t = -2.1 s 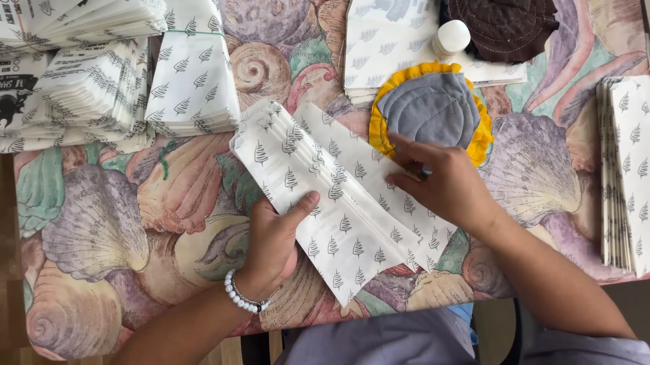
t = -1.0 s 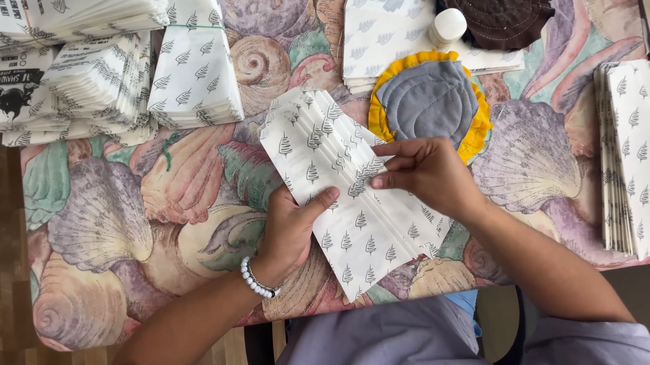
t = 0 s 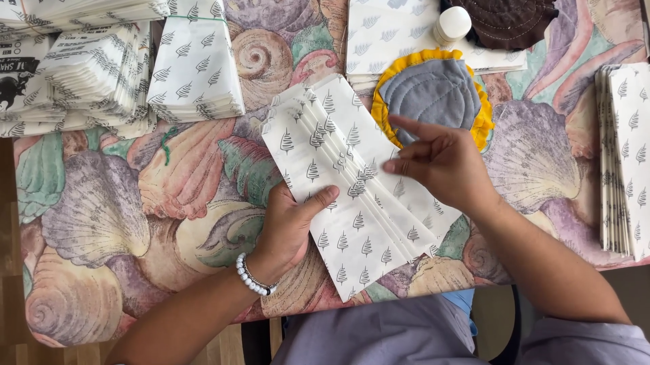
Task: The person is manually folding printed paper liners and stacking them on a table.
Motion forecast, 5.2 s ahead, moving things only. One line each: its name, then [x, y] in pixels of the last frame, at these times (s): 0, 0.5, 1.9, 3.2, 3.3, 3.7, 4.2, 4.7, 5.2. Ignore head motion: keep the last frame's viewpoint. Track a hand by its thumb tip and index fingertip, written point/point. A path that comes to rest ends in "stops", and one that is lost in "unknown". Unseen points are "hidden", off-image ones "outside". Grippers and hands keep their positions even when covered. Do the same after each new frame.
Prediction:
right hand: [385, 170]/[390, 114] [373, 185]/[374, 125] [377, 186]/[375, 136] [389, 177]/[388, 132] [395, 166]/[394, 121] [388, 158]/[398, 102] [406, 150]/[411, 109] [382, 175]/[380, 140] [377, 165]/[377, 123]

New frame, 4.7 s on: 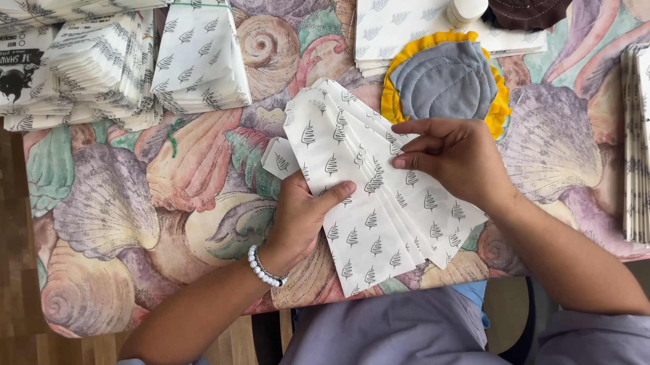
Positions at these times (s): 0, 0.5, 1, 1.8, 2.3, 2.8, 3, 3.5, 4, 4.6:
fanned bunch of printed paper liners: [371, 185] [370, 184] [372, 186] [367, 184] [368, 182] [370, 184] [369, 184] [371, 188] [371, 186] [368, 205]
left hand: [357, 181]/[349, 165] [354, 181]/[347, 165] [356, 181]/[349, 164] [350, 177]/[344, 161] [350, 177]/[343, 160] [349, 178]/[342, 161] [350, 177]/[342, 160] [352, 182]/[344, 162] [374, 229]/[368, 201] [324, 234]/[406, 152]
right hand: [394, 164]/[392, 128] [389, 154]/[389, 110] [382, 182]/[376, 147] [393, 146]/[383, 127] [398, 153]/[391, 140] [379, 174]/[373, 163] [381, 170]/[372, 165] [369, 182]/[362, 171] [373, 177]/[359, 133] [381, 224]/[380, 165]

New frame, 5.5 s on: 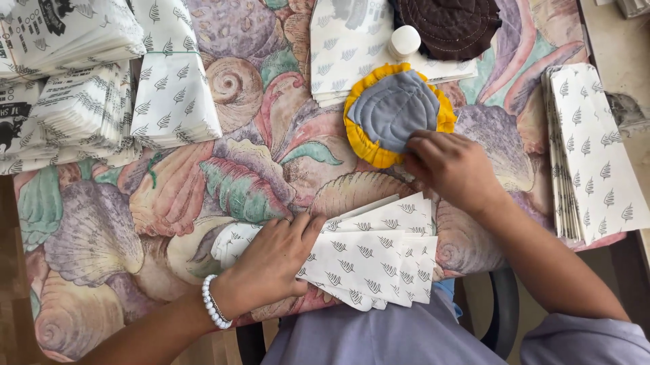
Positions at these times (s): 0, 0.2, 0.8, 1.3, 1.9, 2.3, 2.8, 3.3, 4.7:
fanned bunch of printed paper liners: [335, 255] [350, 239] [376, 152] stops
grey pot holder with yellow frill: [398, 115] [404, 102] [388, 135] [378, 148] stops
printed paper liner: [597, 150] [597, 150] [597, 150] [597, 150] [598, 144] [597, 171] [397, 261] [379, 268] [414, 262]
left hand: [307, 287]/[323, 218] [317, 268]/[350, 191] [365, 231]/[341, 149] [372, 221]/[342, 148] [364, 221]/[359, 180] [363, 225]/[355, 190] [343, 270]/[350, 247] [327, 238]/[335, 231] [340, 251]/[335, 211]
right hand: [403, 159]/[406, 153] [432, 132]/[438, 122] [399, 176]/[401, 168] [543, 160]/[592, 142] [567, 153]/[569, 142] [607, 160]/[588, 156] [396, 259]/[392, 250] [414, 232]/[411, 225] [497, 225]/[505, 200]

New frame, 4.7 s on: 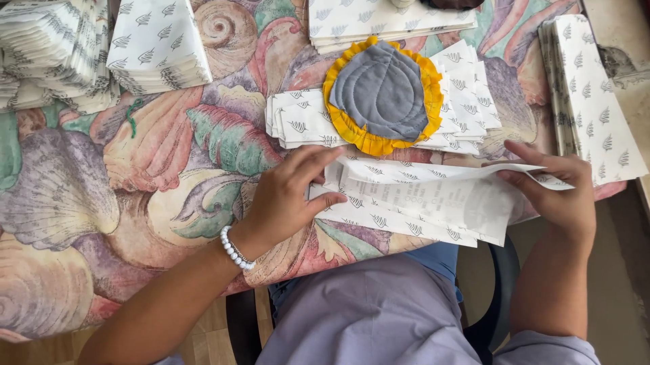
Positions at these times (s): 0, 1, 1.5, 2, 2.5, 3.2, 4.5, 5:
printed paper liner: [432, 193] [532, 187] [420, 193] [441, 209] [441, 209] hidden hidden hidden
printed paper liner: [597, 99] [597, 99] [597, 99] [591, 94] [406, 191] [408, 182] [466, 190] [474, 183]
left hand: [345, 200]/[341, 152] [347, 213]/[342, 198] [360, 250]/[352, 215] [360, 222]/[365, 208] [376, 235]/[355, 164] [342, 187]/[338, 155] [355, 210]/[342, 138] [335, 186]/[346, 176]
right hand: [503, 176]/[512, 148] [635, 162]/[622, 154] [510, 205]/[500, 178] [595, 132]/[592, 124] [458, 199]/[461, 187] [459, 183]/[510, 104] [560, 167]/[569, 155] [546, 137]/[514, 121]

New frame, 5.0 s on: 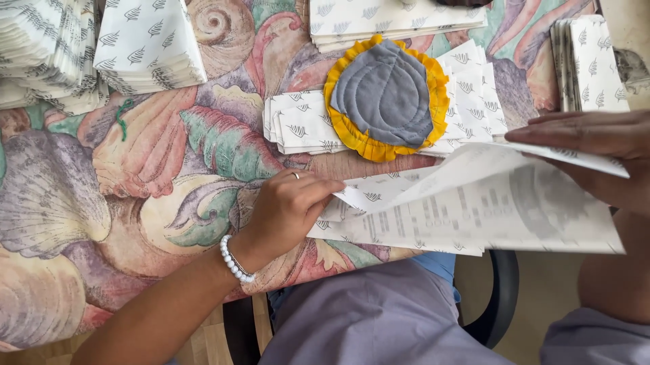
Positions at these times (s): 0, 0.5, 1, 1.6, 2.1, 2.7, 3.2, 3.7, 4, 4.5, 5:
printed paper liner: [477, 198] [444, 202] [416, 206] [410, 211] hidden hidden hidden hidden hidden hidden hidden
printed paper liner: [597, 66] [597, 66] [597, 66] [609, 106] [403, 218] [428, 185] [438, 185] [547, 192] [463, 220] [452, 221] [613, 297]
left hand: [334, 196]/[345, 187] [358, 239]/[339, 196] [375, 264]/[397, 215] [369, 251]/[381, 207] [367, 235]/[353, 155] [342, 197]/[355, 176] [344, 203]/[341, 175] [340, 219]/[359, 200] [357, 216]/[359, 199] [357, 220]/[366, 209] [361, 245]/[360, 216]

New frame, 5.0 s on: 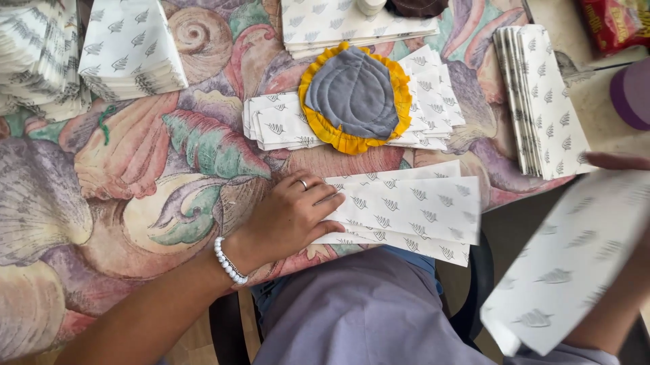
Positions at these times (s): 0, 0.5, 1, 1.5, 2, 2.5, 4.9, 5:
printed paper liner: [569, 259] [426, 179] [390, 193] [382, 192] hidden hidden hidden hidden
printed paper liner: [551, 101] [551, 101] [551, 101] [544, 92] [390, 187] [402, 197] [435, 181] [396, 185]
left hand: [343, 229]/[341, 203] [348, 232]/[353, 168] [347, 232]/[361, 207] [344, 221]/[359, 211] [355, 235]/[369, 189] [334, 194]/[343, 188] [343, 239]/[341, 177] [345, 240]/[350, 161]
right hand: [599, 180]/[566, 156] [493, 144]/[495, 133] [523, 144]/[551, 118] [545, 123]/[569, 106] [437, 204]/[443, 199] [443, 177]/[503, 95] [497, 178]/[485, 169] [456, 197]/[440, 194]

